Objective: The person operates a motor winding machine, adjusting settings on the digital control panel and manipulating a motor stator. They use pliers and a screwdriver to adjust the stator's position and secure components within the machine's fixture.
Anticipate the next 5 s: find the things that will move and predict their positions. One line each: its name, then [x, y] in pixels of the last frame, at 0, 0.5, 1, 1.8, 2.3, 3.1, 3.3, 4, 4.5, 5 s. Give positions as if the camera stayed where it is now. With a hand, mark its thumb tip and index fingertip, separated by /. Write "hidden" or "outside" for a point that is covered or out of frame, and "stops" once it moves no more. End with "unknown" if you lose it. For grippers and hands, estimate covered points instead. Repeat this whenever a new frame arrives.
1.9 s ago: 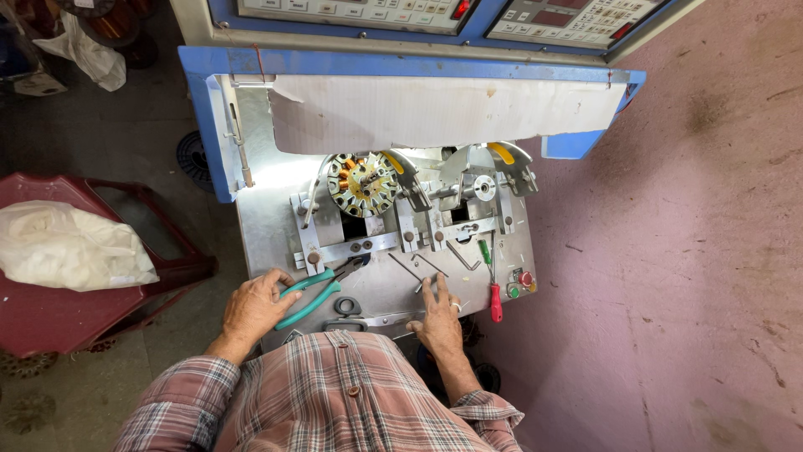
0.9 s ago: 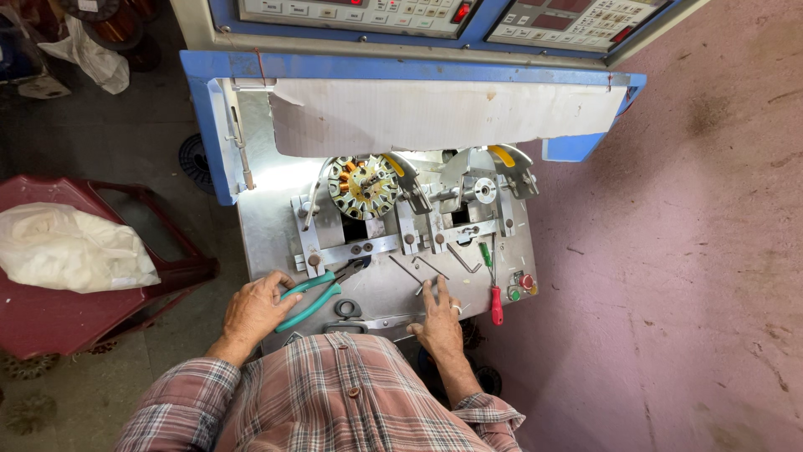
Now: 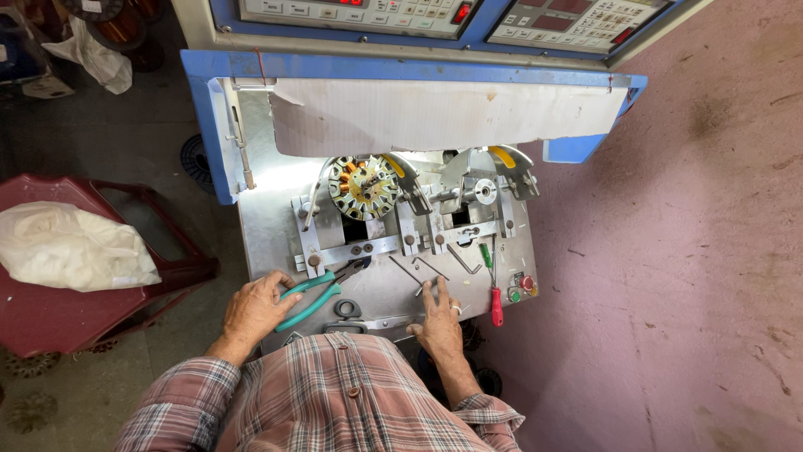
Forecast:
left hand: [301, 298]/[289, 290] [302, 298]/[289, 290] [301, 298]/[289, 290] [302, 298]/[290, 290] [302, 299]/[290, 292] [303, 295]/[290, 286] [306, 294]/[294, 284] [302, 290]/[283, 286] [309, 315]/[296, 307] [296, 293]/[286, 286]

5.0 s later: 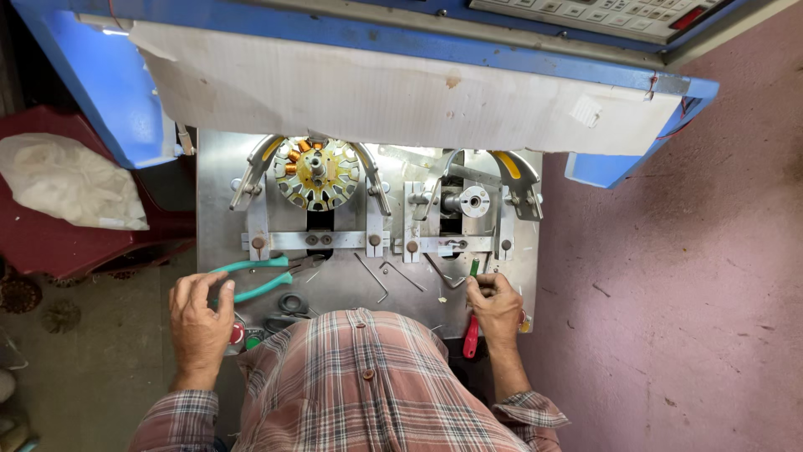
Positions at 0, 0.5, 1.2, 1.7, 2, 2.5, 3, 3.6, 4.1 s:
small green screwdriver: [474, 270] [412, 211] [369, 168] [392, 171] [402, 188] [389, 250] [400, 276] [397, 282] [392, 279]
left hand: [232, 285]/[223, 275] [224, 229]/[200, 227] [225, 223]/[203, 228] [223, 221]/[202, 227] [219, 219]/[190, 203] [232, 232]/[205, 207] [233, 233]/[206, 206] [235, 233]/[207, 198] [227, 246]/[204, 205]
right hand: [468, 280]/[475, 280] [387, 214]/[393, 199] [355, 174]/[357, 171] [378, 177]/[385, 175] [393, 201]/[409, 177] [386, 265]/[390, 246] [398, 293]/[410, 280] [400, 292]/[410, 283] [402, 293]/[416, 281]

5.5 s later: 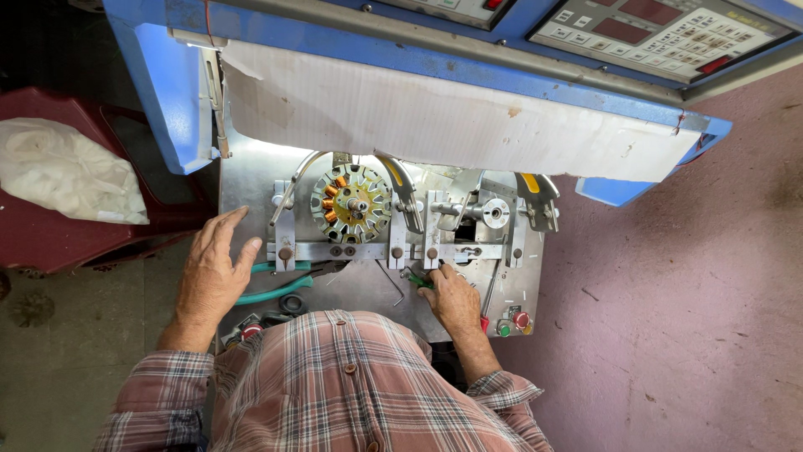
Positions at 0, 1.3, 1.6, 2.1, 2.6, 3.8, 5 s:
round motor stator with copper coils: [351, 205] [351, 205] [351, 205] [348, 183] [352, 186] [351, 183] [345, 182]
left hand: [259, 243]/[242, 210] [265, 272]/[232, 245] [277, 295]/[253, 265] [318, 212]/[309, 184] [329, 198]/[314, 163] [312, 168]/[328, 166] [312, 167]/[332, 164]
right hand: [419, 294]/[432, 282] [420, 281]/[433, 264] [411, 233]/[420, 217] [409, 144]/[422, 132] [408, 149]/[426, 134] [395, 163]/[395, 167] [376, 174]/[359, 162]

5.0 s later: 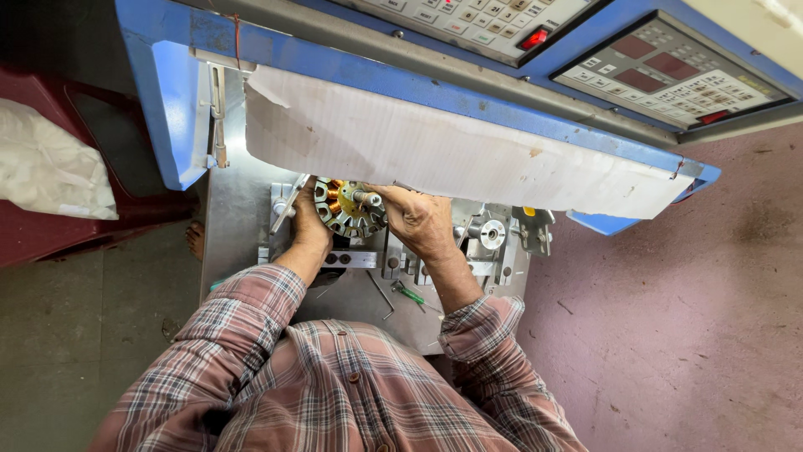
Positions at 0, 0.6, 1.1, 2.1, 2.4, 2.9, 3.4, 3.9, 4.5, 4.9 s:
teal-handled pliers: [258, 292] [258, 292] [258, 292] [349, 325] [392, 315] [397, 300] [406, 294] [445, 293] [526, 271] [524, 271]
left hand: [308, 177]/[328, 174] [273, 315]/[257, 304] [259, 354]/[238, 341] [246, 370]/[207, 329] [255, 371]/[195, 326] [253, 360]/[192, 314] [256, 363]/[192, 315] [240, 355]/[172, 313] [266, 303]/[223, 262] [289, 339]/[292, 302]
right hand: [384, 196]/[368, 183] [426, 274]/[427, 260] [386, 313]/[382, 305] [381, 337]/[373, 313] [406, 343]/[406, 314] [408, 332]/[409, 301] [416, 330]/[418, 299] [450, 326]/[455, 299] [516, 291]/[535, 280] [462, 302]/[465, 293]

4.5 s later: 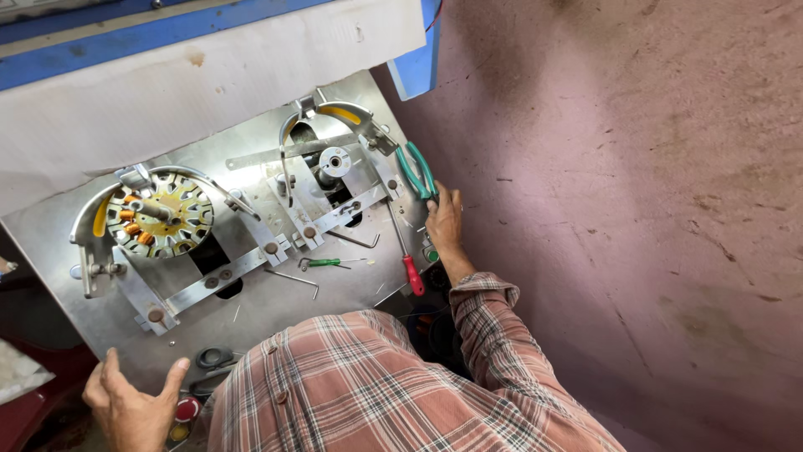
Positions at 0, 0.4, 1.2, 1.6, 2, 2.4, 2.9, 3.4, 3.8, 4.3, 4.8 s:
teal-handled pliers: [420, 178] [399, 183] stops
black-handled scissors: [221, 365] [221, 365] [321, 278] [417, 186] [403, 196] [311, 196] stops
left hand: [188, 367]/[114, 360] [213, 385]/[191, 353] [213, 358]/[188, 332] [200, 368]/[181, 347] [159, 374]/[128, 359] [137, 353]/[112, 342] [113, 325]/[89, 319] stops
right hand: [429, 203]/[437, 181] [365, 247]/[363, 237] [325, 296]/[334, 283] [414, 199]/[424, 181] [417, 210]/[425, 190] [394, 206]/[396, 197] [346, 283]/[356, 265] [345, 286]/[353, 266] unknown

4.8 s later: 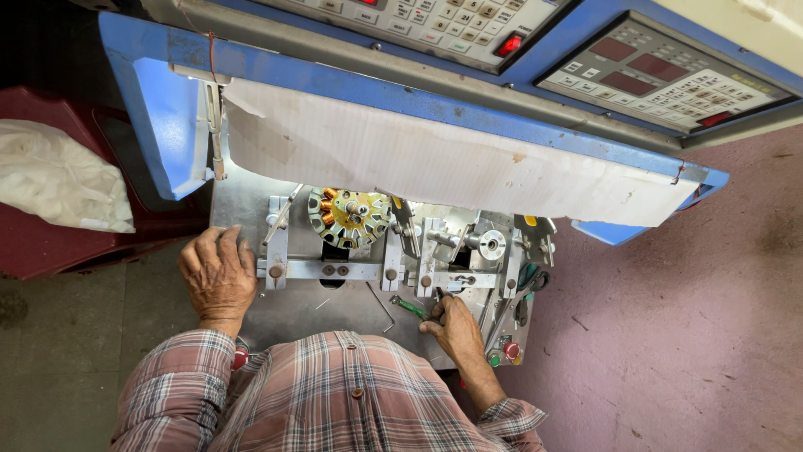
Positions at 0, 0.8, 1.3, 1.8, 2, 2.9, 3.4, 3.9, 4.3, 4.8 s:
right hand: [420, 329]/[436, 315] [419, 330]/[436, 315] [427, 294]/[437, 297] [450, 260]/[457, 245] [451, 257]/[459, 245] [442, 240]/[449, 238] stops

